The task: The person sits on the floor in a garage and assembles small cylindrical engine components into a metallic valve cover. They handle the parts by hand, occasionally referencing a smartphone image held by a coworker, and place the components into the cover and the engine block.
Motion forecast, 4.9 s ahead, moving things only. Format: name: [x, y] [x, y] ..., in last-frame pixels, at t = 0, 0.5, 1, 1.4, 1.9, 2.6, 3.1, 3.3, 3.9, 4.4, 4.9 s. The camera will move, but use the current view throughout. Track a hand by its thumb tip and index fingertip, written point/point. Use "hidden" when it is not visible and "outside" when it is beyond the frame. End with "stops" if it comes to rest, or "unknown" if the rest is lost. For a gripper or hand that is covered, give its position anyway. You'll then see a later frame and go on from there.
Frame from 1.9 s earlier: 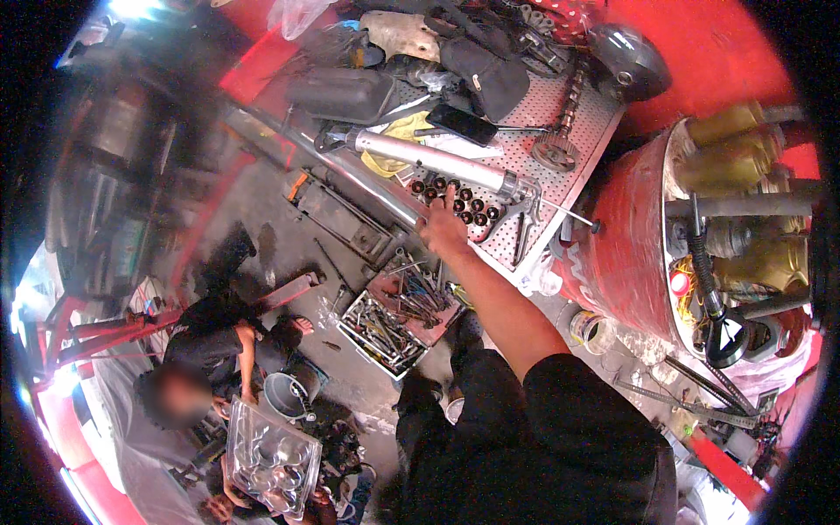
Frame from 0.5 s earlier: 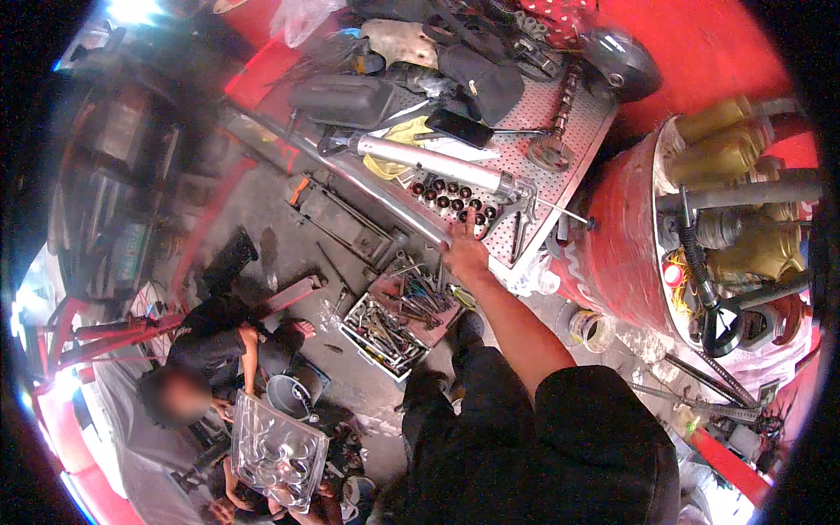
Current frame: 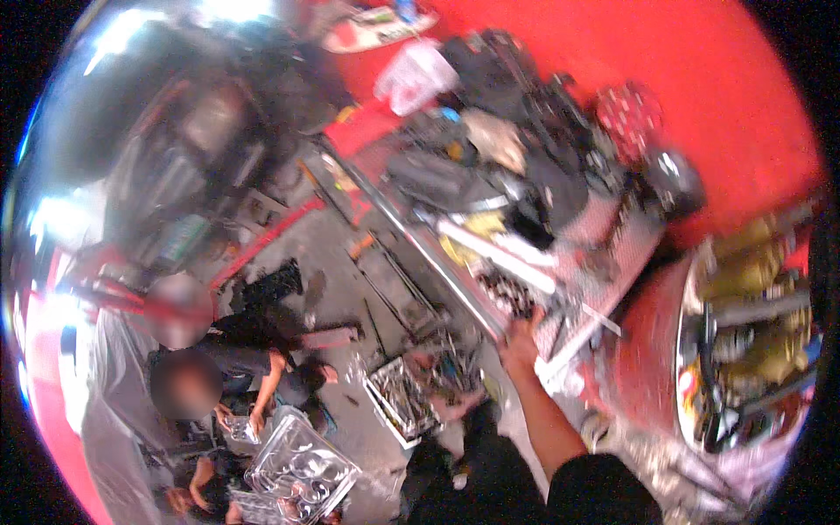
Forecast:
clear plastic clamshell tray: [302, 470] [319, 473] [314, 483] [276, 498] [258, 430] [251, 189] [251, 163] [246, 163] [248, 143] [259, 118] [280, 100]
cylindrical metal valve lifter: hidden hidden hidden hidden hidden hidden [387, 41] [387, 41] [378, 29] [352, 26] [333, 103]
left hand: [309, 506]/[304, 496] [306, 505]/[316, 498] [322, 518]/[319, 508] [269, 522]/[279, 515] [247, 459]/[254, 456] [235, 214]/[245, 211] [226, 164]/[235, 168] [222, 160]/[229, 165] [239, 131]/[245, 136] [262, 99]/[270, 105] [290, 84]/[298, 91]
right hand: [501, 337]/[512, 327] [515, 334]/[519, 330] [488, 363]/[499, 341] [441, 421]/[447, 402] [492, 458]/[502, 454] [245, 215]/[265, 167] [348, 64]/[358, 57] [379, 47]/[385, 43] [378, 30]/[383, 30] [352, 29]/[361, 25] [342, 101]/[349, 104]

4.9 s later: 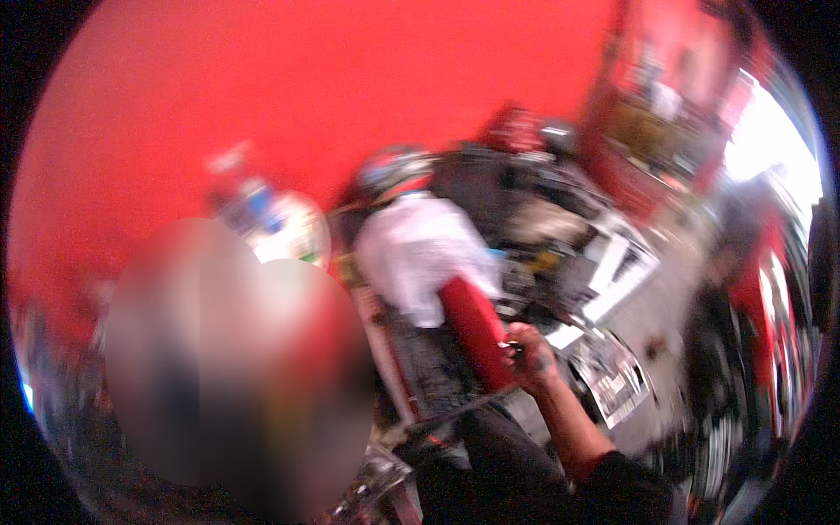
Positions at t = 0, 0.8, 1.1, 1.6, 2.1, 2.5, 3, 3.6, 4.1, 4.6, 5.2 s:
clear plastic clamshell tray: [370, 483] [494, 391] [519, 414] [522, 431] [553, 421] [646, 381] [697, 389] [736, 369] [737, 373] [747, 386] [743, 408]
cylindrical metal valve lifter: hidden hidden hidden hidden hidden [631, 400] [687, 395] [725, 364] [730, 367] [744, 375] [771, 384]
cylindrical metal valve lifter: hidden hidden hidden hidden hidden [638, 400] [689, 404] [729, 372] [732, 374] [744, 382] [743, 388]
cylindrical metal valve lifter: [512, 346] [727, 492] [725, 504] outside [667, 508] [626, 502] [719, 402] [737, 377] [737, 379] [747, 388] [744, 395]
left hand: [338, 459]/[348, 449] [535, 419]/[537, 418] [537, 424]/[538, 422] [541, 433]/[541, 430] [539, 426]/[539, 422] [641, 379]/[631, 386] [695, 380]/[685, 391] [732, 353]/[726, 363] [736, 358]/[731, 367] [757, 359]/[760, 349] [772, 377]/[770, 386]
right hand: [513, 332]/[511, 327] [727, 480]/[728, 487] [729, 486]/[727, 497] [695, 516]/[688, 521] [664, 495]/[664, 499] [617, 493]/[621, 497] [707, 418]/[720, 398] [758, 398]/[757, 399] [739, 400]/[734, 402] [749, 402]/[746, 399] [743, 413]/[739, 414]

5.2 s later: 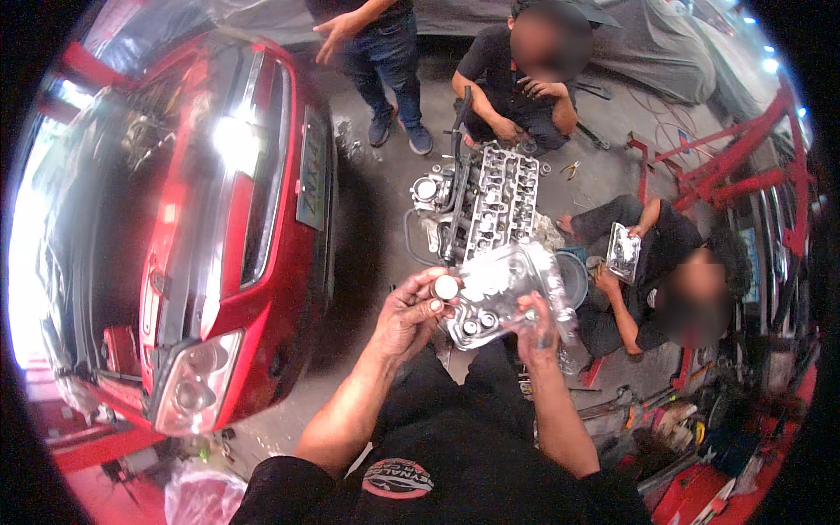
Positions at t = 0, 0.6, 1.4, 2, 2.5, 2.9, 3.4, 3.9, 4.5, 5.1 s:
clear plastic clamshell tray: [501, 294] [497, 348] [509, 448] [458, 519] outside outside [555, 484] [517, 411] [499, 369] [492, 340]
cylindrical metal valve lifter: [446, 286] [455, 302] [530, 301] [524, 484] hidden hidden hidden hidden hidden hidden
cylindrical metal valve lifter: [470, 327] [457, 362] [487, 429] [450, 498] outside outside [560, 473] [534, 440] [485, 377] [438, 351]
cylindrical metal valve lifter: [488, 320] [471, 367] [488, 442] [444, 506] outside outside [561, 484] [535, 452] [491, 398] [490, 376]
left hand: [442, 309]/[442, 278] [450, 304]/[456, 299] [530, 319]/[527, 314] [520, 490]/[527, 477] outside [530, 498]/[532, 487] [557, 457]/[573, 450] [507, 416]/[533, 403] [491, 375]/[495, 365] [456, 345]/[443, 354]
right hand: [534, 305]/[526, 301] [515, 398]/[514, 381] [492, 473]/[498, 464] outside/[430, 522] outside outside [551, 510]/[547, 506] [537, 431]/[530, 429] [513, 386]/[497, 384] [510, 368]/[495, 366]

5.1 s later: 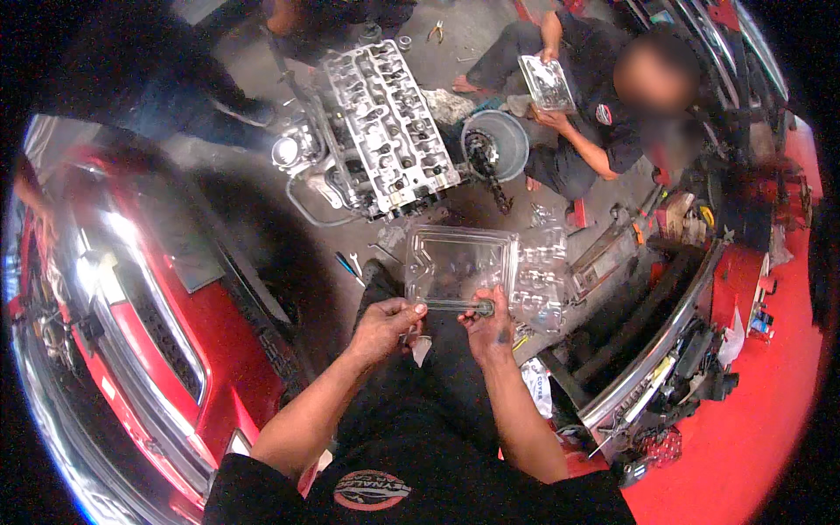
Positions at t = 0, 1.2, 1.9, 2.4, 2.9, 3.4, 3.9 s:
clear plastic clamshell tray: [462, 269] hidden hidden hidden hidden hidden [443, 225]
cylindrical metal valve lifter: [409, 328] hidden [412, 248] [442, 262] [421, 269] [429, 252] [415, 246]
cylindrical metal valve lifter: [484, 308] hidden hidden hidden [442, 283] [441, 259] [425, 257]
left hand: [425, 309]/[418, 326] [428, 277]/[430, 277] [423, 246]/[420, 243] [447, 266]/[446, 250] [431, 278]/[424, 250] [428, 258]/[427, 244] [416, 252]/[414, 240]
right hand: [502, 287]/[484, 294] [461, 243]/[458, 247] [450, 245]/[450, 247] [452, 254]/[432, 244] [440, 266]/[433, 278] [433, 244]/[424, 245] [419, 242]/[409, 247]

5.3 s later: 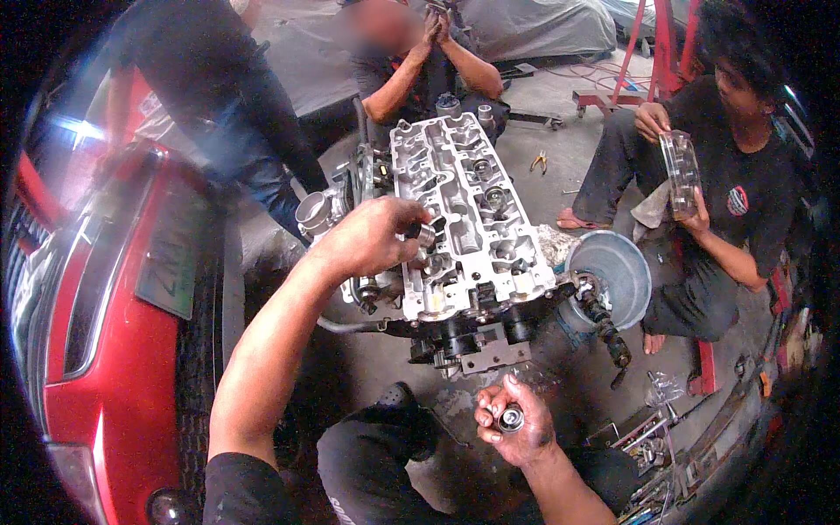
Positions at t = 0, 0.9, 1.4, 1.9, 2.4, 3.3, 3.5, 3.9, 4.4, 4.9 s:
cylindrical metal valve lifter: [427, 235] [426, 248] [425, 248] hidden hidden [447, 362] [391, 230] [404, 195] [368, 188] [379, 212]
cylindrical metal valve lifter: [509, 417] [509, 408] [505, 408] [502, 411] [503, 415] [504, 423] [501, 420] [464, 419] [485, 455] [487, 413]
left hand: [419, 249]/[423, 222] [421, 253]/[426, 231] [422, 249]/[423, 234] [404, 258]/[419, 250] [465, 449]/[472, 416] [436, 372]/[449, 345] [398, 240]/[379, 214] [401, 210]/[397, 181] [346, 186]/[380, 184] [383, 221]/[373, 206]
right hand: [513, 378]/[504, 410] [518, 367]/[503, 402] [511, 367]/[498, 402] [512, 369]/[495, 403] [478, 382]/[437, 395] [499, 403]/[495, 384] [503, 428]/[493, 408] [447, 433]/[438, 411] [468, 465]/[465, 440] [471, 421]/[472, 399]

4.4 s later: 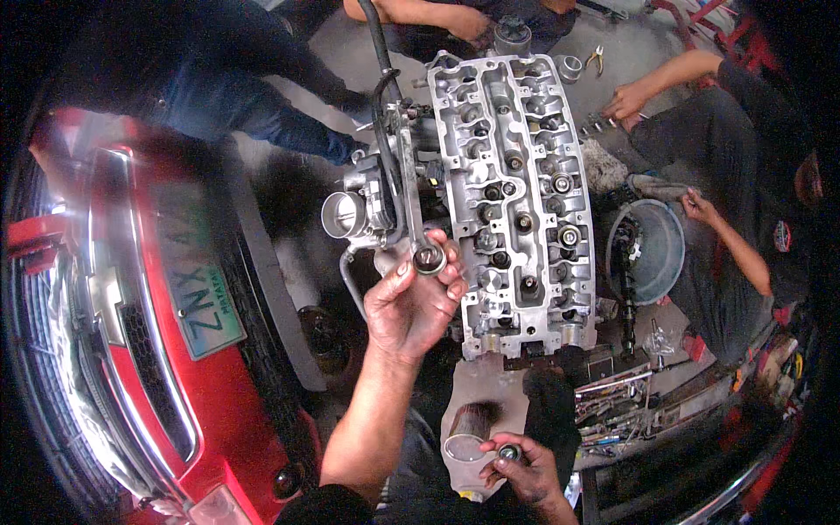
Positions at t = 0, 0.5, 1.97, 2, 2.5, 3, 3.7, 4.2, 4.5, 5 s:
cylindrical metal valve lifter: [429, 259] [435, 245] [480, 215] [479, 214] [480, 212] hidden hidden hidden hidden hidden
cylindrical metal valve lifter: [509, 454] [516, 443] [541, 431] [542, 432] [546, 432] [544, 436] [549, 431] [591, 388] [582, 390] [581, 390]
cylindrical metal valve lifter: [562, 184] [562, 184] [562, 184] [562, 184] [562, 184] [562, 184] [568, 274] [565, 344] [562, 373] [560, 392]
left hand: [402, 270]/[440, 234] [442, 264]/[426, 232] [473, 234]/[470, 203] [474, 232]/[471, 202] [471, 228]/[470, 200] [476, 225]/[474, 207] [553, 202]/[566, 160] [567, 367]/[562, 318] [565, 385]/[567, 356] [563, 417]/[569, 375]
right hand: [498, 462]/[498, 438] [505, 450]/[508, 424] [527, 439]/[537, 414] [528, 439]/[538, 415] [533, 439]/[542, 416] [533, 443]/[540, 420] [531, 441]/[549, 416] [573, 400]/[589, 368] [573, 403]/[586, 370] [569, 397]/[578, 366]

